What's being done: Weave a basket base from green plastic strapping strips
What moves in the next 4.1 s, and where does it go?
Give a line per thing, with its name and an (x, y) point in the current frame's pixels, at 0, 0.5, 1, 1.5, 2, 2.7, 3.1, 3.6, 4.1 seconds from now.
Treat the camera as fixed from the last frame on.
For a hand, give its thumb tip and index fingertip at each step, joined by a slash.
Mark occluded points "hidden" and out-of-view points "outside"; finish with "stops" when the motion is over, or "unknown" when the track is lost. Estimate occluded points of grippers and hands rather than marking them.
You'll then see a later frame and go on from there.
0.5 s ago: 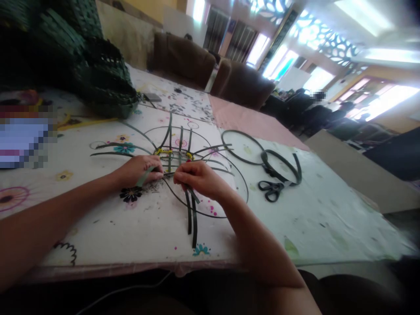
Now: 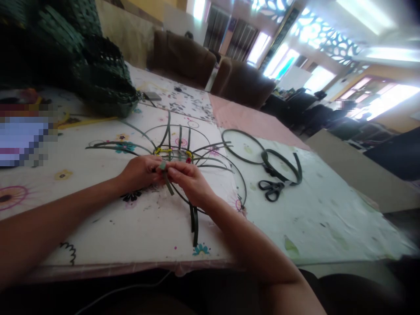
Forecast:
left hand: (167, 176)/(161, 178) (169, 171)/(167, 172) (172, 170)/(166, 174) (165, 163)/(164, 163) (164, 165)/(165, 167) (162, 159)/(165, 166) (162, 173)/(162, 174) (165, 172)/(164, 174) (164, 169)/(164, 169)
right hand: (163, 168)/(158, 173) (162, 186)/(168, 172) (178, 173)/(174, 178) (176, 170)/(179, 176) (176, 170)/(179, 177) (175, 177)/(176, 183) (174, 177)/(175, 184) (174, 173)/(168, 171) (174, 172)/(175, 175)

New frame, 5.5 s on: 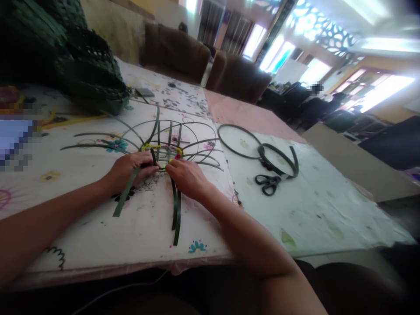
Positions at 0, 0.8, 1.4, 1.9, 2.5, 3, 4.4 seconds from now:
left hand: (158, 168)/(155, 170) (159, 166)/(151, 172) (161, 166)/(158, 168) (154, 159)/(150, 162) (151, 159)/(148, 163) (152, 161)/(147, 165) (160, 165)/(154, 170)
right hand: (172, 170)/(168, 174) (164, 172)/(159, 174) (169, 161)/(166, 167) (170, 166)/(173, 174) (167, 182)/(156, 186) (167, 172)/(157, 170) (169, 172)/(167, 175)

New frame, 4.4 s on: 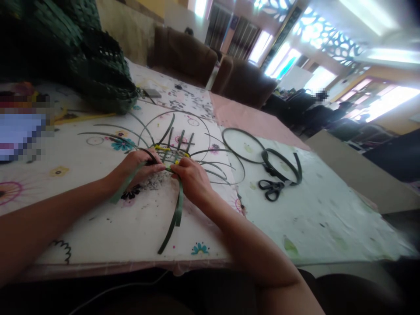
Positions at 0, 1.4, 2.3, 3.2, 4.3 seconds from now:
woven green strapping basket base: (169, 157) (169, 148) (161, 145) (159, 154) (170, 163)
left hand: (166, 165)/(160, 169) (154, 147)/(154, 140) (148, 143)/(148, 134) (155, 149)/(149, 155) (153, 162)/(160, 157)
right hand: (175, 172)/(172, 175) (183, 155)/(186, 166) (174, 150)/(177, 161) (169, 158)/(177, 169) (175, 182)/(176, 186)

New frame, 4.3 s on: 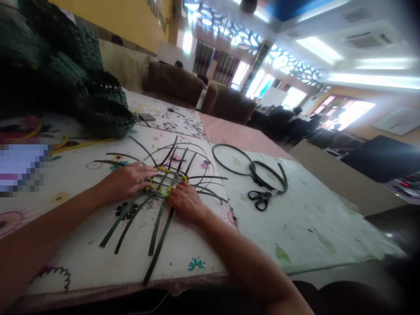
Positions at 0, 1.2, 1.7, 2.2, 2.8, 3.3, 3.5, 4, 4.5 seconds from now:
left hand: (150, 181)/(156, 176) (172, 182)/(171, 173) (169, 183)/(173, 173) (169, 177)/(171, 178) (176, 189)/(173, 191) (170, 187)/(168, 189) (169, 191)/(166, 194) (164, 193)/(164, 198) (151, 174)/(151, 176)
right hand: (170, 199)/(172, 204) (168, 202)/(169, 205) (169, 203)/(172, 207) (172, 199)/(173, 203) (173, 190)/(175, 193) (176, 185)/(178, 192) (176, 188)/(176, 195) (179, 196)/(175, 197) (179, 195)/(176, 199)

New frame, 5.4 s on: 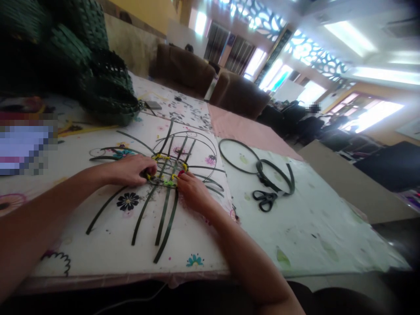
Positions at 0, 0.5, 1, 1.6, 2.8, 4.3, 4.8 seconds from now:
left hand: (141, 178)/(152, 176) (157, 179)/(151, 186) (155, 178)/(151, 184) (163, 183)/(169, 191) unknown
right hand: (182, 189)/(178, 193) (181, 189)/(178, 192) (180, 187)/(176, 187) (181, 187)/(178, 187) (180, 181)/(179, 185) (187, 181)/(180, 180) (186, 176)/(181, 176)

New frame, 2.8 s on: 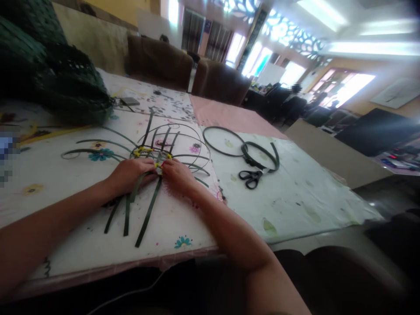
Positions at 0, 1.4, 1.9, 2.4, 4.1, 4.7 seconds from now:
woven green strapping basket base: (152, 160) (151, 162) (150, 163) (136, 158) (142, 163) (143, 163)
right hand: (164, 172)/(163, 177) (170, 171)/(163, 172) (168, 166)/(164, 167) (201, 149)/(199, 153) (160, 180)/(152, 180) (155, 185)/(147, 181)

